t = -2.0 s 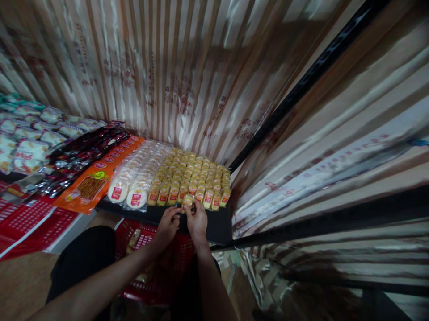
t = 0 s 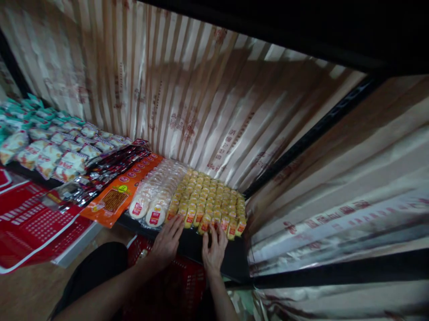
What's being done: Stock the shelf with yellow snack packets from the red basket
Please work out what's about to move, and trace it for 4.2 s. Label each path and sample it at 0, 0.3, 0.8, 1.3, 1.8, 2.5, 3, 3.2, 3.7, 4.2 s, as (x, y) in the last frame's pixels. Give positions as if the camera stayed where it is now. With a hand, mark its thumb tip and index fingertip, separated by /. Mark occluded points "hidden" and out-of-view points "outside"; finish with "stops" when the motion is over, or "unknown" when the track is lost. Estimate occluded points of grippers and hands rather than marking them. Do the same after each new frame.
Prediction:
left hand: (174, 236)/(185, 222) (180, 233)/(187, 220) (194, 237)/(201, 228) (193, 234)/(201, 225) (192, 233)/(202, 222) (191, 234)/(201, 224) (191, 234)/(200, 227) (192, 233)/(198, 226) (194, 234)/(199, 224) (195, 236)/(200, 223)
right hand: (206, 233)/(209, 223) (189, 225)/(189, 214) (188, 187)/(193, 182) (184, 183)/(193, 179) (187, 178)/(196, 174) (208, 208)/(213, 200) (203, 232)/(201, 224) (203, 235)/(201, 224) (207, 233)/(203, 225) (206, 192)/(205, 189)

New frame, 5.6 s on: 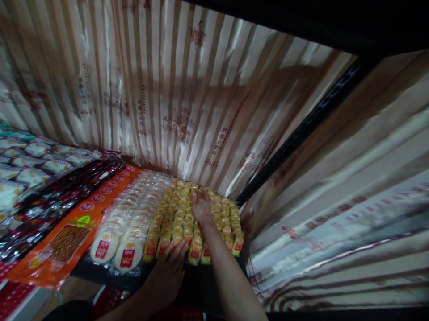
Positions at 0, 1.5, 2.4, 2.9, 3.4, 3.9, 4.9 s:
left hand: (185, 269)/(190, 252) (195, 279)/(203, 258) (195, 279)/(203, 257) (195, 278)/(204, 256) (196, 279)/(204, 257) stops
right hand: (194, 195)/(193, 194) (211, 221)/(205, 218) (206, 206)/(202, 210) (202, 204)/(197, 209) (204, 199)/(199, 204) (205, 193)/(202, 199) (207, 188)/(203, 194)

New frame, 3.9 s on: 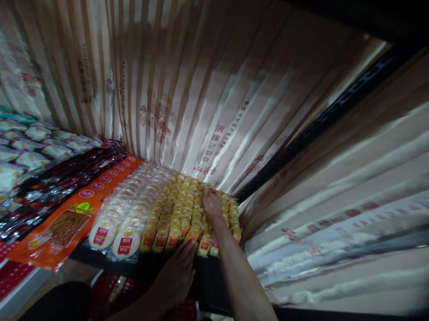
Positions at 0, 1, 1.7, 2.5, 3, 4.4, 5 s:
right hand: (206, 187)/(202, 193) (208, 183)/(203, 189) (214, 185)/(207, 187) (211, 199)/(204, 200) (207, 194)/(200, 199) unknown

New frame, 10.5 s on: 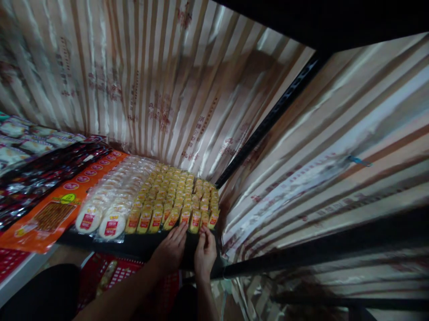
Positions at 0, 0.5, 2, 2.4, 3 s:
left hand: (183, 247)/(188, 234) (183, 245)/(192, 233) (192, 245)/(196, 230) stops
right hand: (204, 233)/(203, 228) (196, 241)/(193, 228) unknown

